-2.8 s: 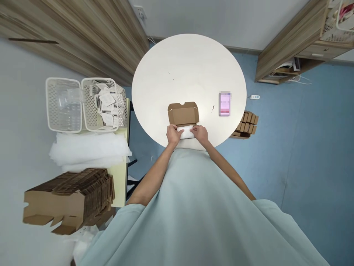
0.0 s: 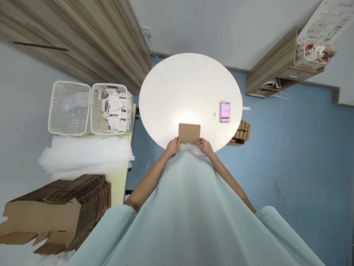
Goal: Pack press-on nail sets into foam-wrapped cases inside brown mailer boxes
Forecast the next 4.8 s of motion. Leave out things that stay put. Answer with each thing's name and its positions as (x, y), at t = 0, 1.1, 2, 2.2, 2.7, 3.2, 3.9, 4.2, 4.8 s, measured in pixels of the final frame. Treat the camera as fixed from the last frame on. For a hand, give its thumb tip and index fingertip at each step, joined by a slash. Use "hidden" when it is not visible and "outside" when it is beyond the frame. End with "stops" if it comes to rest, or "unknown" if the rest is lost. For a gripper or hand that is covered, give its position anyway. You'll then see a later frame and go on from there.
brown cardboard mailer box: (189, 134) (193, 135) (194, 134) (194, 134) (195, 136) (203, 148) (234, 170) (247, 163) (269, 145)
left hand: (179, 140)/(181, 140) (181, 135)/(183, 137) (185, 135)/(183, 133) (186, 134)/(184, 134) (186, 139)/(183, 138) (196, 153)/(193, 149) (225, 170)/(221, 166) (236, 163)/(233, 160) (258, 148)/(253, 145)
right hand: (198, 143)/(196, 140) (204, 135)/(202, 135) (205, 136)/(204, 135) (204, 136)/(204, 135) (204, 140)/(203, 139) (212, 153)/(211, 155) (245, 179)/(244, 176) (258, 172)/(255, 170) (277, 151)/(277, 151)

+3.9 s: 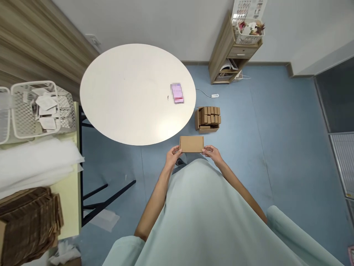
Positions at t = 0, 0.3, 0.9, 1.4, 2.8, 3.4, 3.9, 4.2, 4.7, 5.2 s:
brown cardboard mailer box: (191, 144) (205, 135) (228, 115) (215, 108) (208, 108) (222, 96) hidden hidden hidden hidden
left hand: (183, 147)/(181, 146) (195, 138)/(193, 137) (220, 122)/(216, 121) (212, 114)/(208, 115) (206, 110)/(206, 111) (219, 98)/(216, 102) (216, 97)/(210, 101) (191, 109)/(188, 108) (118, 157)/(126, 148) (14, 175)/(41, 166)
right hand: (202, 149)/(204, 148) (214, 139)/(215, 140) (235, 118)/(237, 119) (219, 112)/(221, 111) (207, 114)/(205, 114) (221, 107)/(221, 107) (225, 102)/(225, 104) (208, 109)/(207, 111) (147, 148)/(152, 147) (62, 153)/(73, 152)

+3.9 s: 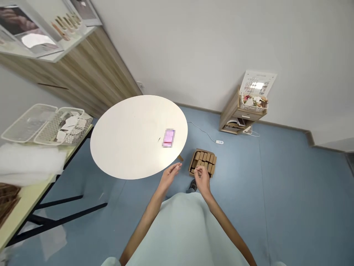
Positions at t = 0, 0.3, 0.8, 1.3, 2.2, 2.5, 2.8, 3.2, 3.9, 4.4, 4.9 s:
card of purple and yellow press-on nails: hidden hidden hidden hidden hidden hidden hidden (26, 136) (46, 138) (60, 139) (51, 138)
card of pink press-on nails: hidden hidden hidden hidden hidden hidden hidden (48, 138) (67, 147) (77, 145) (58, 138)
left hand: (180, 165)/(182, 163) (138, 176)/(147, 169) (39, 208)/(64, 195) outside (38, 143)/(44, 140) (57, 142)/(59, 137) (55, 141)/(60, 137) (27, 134)/(32, 136) (33, 139)/(53, 139) (38, 132)/(57, 137) (29, 131)/(35, 132)
right hand: (195, 170)/(196, 171) (161, 179)/(163, 179) (77, 204)/(86, 203) (12, 185)/(25, 184) (16, 152)/(28, 154) (11, 155)/(27, 158) (13, 155)/(29, 158) (13, 146)/(26, 148) (33, 135)/(50, 140) (51, 135)/(67, 141) (44, 135)/(58, 140)

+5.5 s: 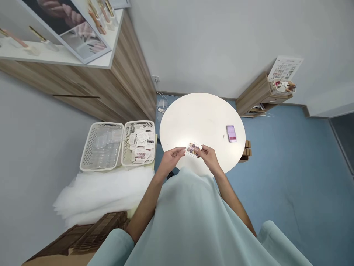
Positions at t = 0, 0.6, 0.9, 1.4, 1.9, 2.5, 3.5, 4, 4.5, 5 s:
card of purple and yellow press-on nails: (194, 149) (201, 152) (201, 156) (196, 155) (197, 160) (196, 158) (196, 159) (189, 161) (174, 159) (177, 159)
left hand: (186, 150)/(185, 149) (200, 156)/(196, 158) (200, 157)/(205, 155) (201, 162)/(192, 152) (195, 162)/(193, 157) (200, 165)/(194, 156) (194, 163)/(189, 158) (185, 164)/(182, 160) (171, 165)/(169, 153) (161, 167)/(162, 156)
right hand: (194, 148)/(195, 152) (207, 148)/(206, 152) (208, 151)/(205, 155) (203, 154)/(203, 157) (206, 154)/(204, 158) (203, 156)/(202, 158) (198, 164)/(201, 147) (190, 167)/(186, 150) (174, 164)/(167, 150) (177, 162)/(174, 150)

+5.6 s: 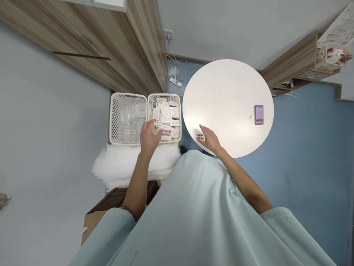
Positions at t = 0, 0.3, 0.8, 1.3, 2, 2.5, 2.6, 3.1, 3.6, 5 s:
clear hinged plastic case: hidden hidden hidden (206, 132) (240, 144) (234, 143) (234, 144) (234, 147) (238, 144) (183, 160)
left hand: (162, 129)/(157, 119) (154, 116)/(144, 102) (158, 117)/(151, 103) (212, 138)/(204, 124) (243, 142)/(235, 130) (238, 145)/(226, 132) (237, 147)/(226, 133) (237, 150)/(226, 134) (235, 153)/(228, 138) (184, 166)/(172, 155)
right hand: (199, 140)/(199, 125) (197, 139)/(196, 124) (200, 142)/(200, 127) (207, 144)/(209, 135) (248, 143)/(240, 142) (237, 153)/(235, 142) (237, 154)/(234, 144) (242, 156)/(236, 146) (247, 141)/(239, 139) (201, 139)/(202, 133)

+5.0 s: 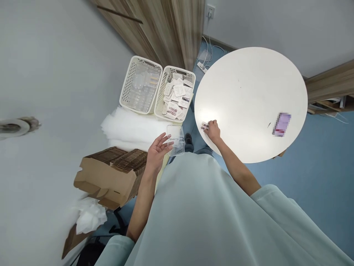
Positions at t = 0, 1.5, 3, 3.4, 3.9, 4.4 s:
card of purple and yellow press-on nails: (205, 127) (252, 148) (239, 154) (239, 152) (239, 150) (230, 143)
clear hinged plastic case: (175, 140) (251, 140) (236, 151) (237, 150) (236, 148) (228, 142)
left hand: (173, 146)/(167, 132) (248, 145)/(244, 127) (227, 143)/(227, 132) (230, 144)/(230, 132) (232, 145)/(230, 129) (221, 145)/(217, 135)
right hand: (206, 130)/(208, 124) (254, 148)/(252, 142) (256, 152)/(250, 146) (242, 165)/(238, 159) (243, 159)/(237, 160) (234, 151)/(232, 154)

